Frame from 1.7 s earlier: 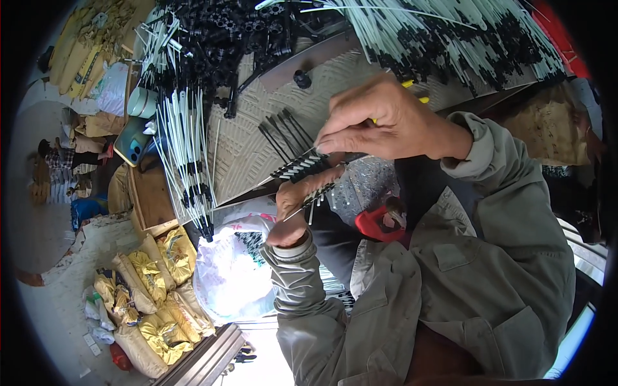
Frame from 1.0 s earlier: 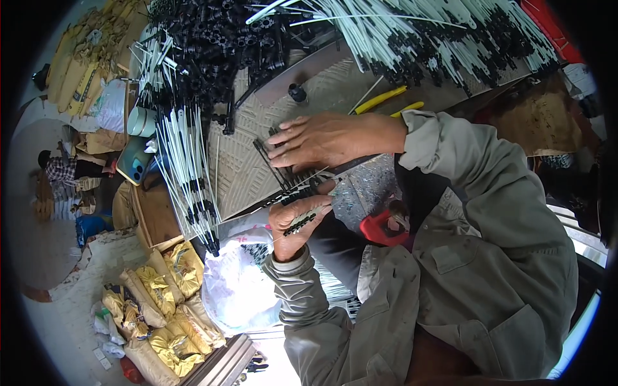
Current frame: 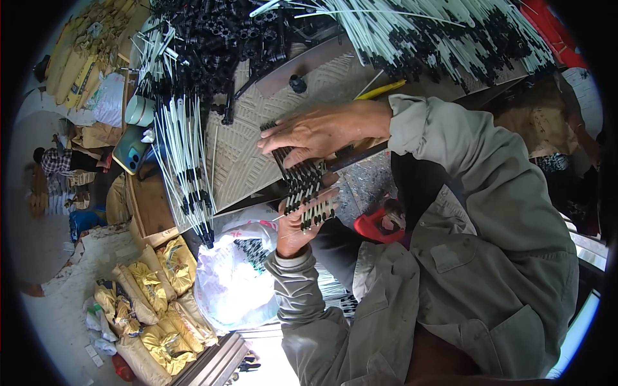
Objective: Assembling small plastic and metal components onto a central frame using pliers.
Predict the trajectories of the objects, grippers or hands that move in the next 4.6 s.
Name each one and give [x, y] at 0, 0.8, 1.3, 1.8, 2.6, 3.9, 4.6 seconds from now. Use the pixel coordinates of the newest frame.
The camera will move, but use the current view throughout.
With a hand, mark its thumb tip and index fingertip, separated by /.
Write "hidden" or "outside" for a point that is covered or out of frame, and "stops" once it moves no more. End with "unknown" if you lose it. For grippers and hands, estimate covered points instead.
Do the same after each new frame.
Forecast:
left hand: [327, 210]/[324, 186] [280, 183]/[302, 143] [287, 193]/[301, 141] [287, 193]/[300, 140] [277, 185]/[297, 142] [285, 189]/[300, 142] unknown
right hand: [287, 167]/[264, 148] [262, 122]/[259, 116] [300, 19]/[301, 19] [299, 111]/[295, 112] [314, 109]/[304, 111] [309, 104]/[293, 104] [304, 111]/[285, 116]

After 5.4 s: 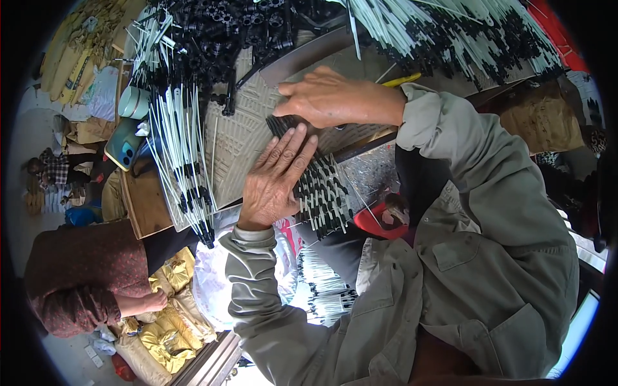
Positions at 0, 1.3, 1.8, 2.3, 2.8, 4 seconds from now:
left hand: [288, 188]/[314, 137] [288, 189]/[319, 141] [294, 192]/[321, 142] [302, 193]/[323, 140] [300, 194]/[324, 141] [337, 207]/[326, 144]
right hand: [305, 111]/[287, 110] [309, 107]/[290, 108] [303, 107]/[289, 106] [301, 103]/[288, 104] [300, 103]/[290, 100] [386, 186]/[384, 181]

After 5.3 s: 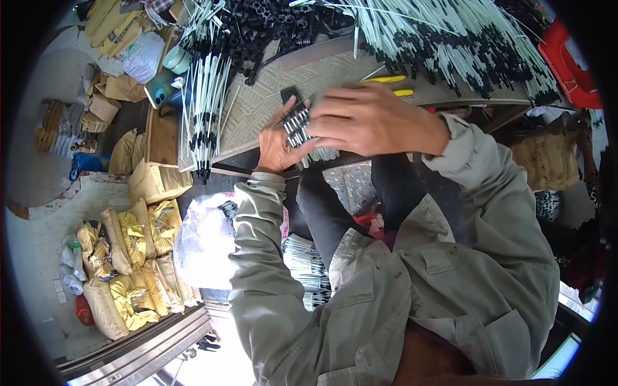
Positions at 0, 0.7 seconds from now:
right hand: [326, 149]/[321, 132] [302, 113]/[296, 106]

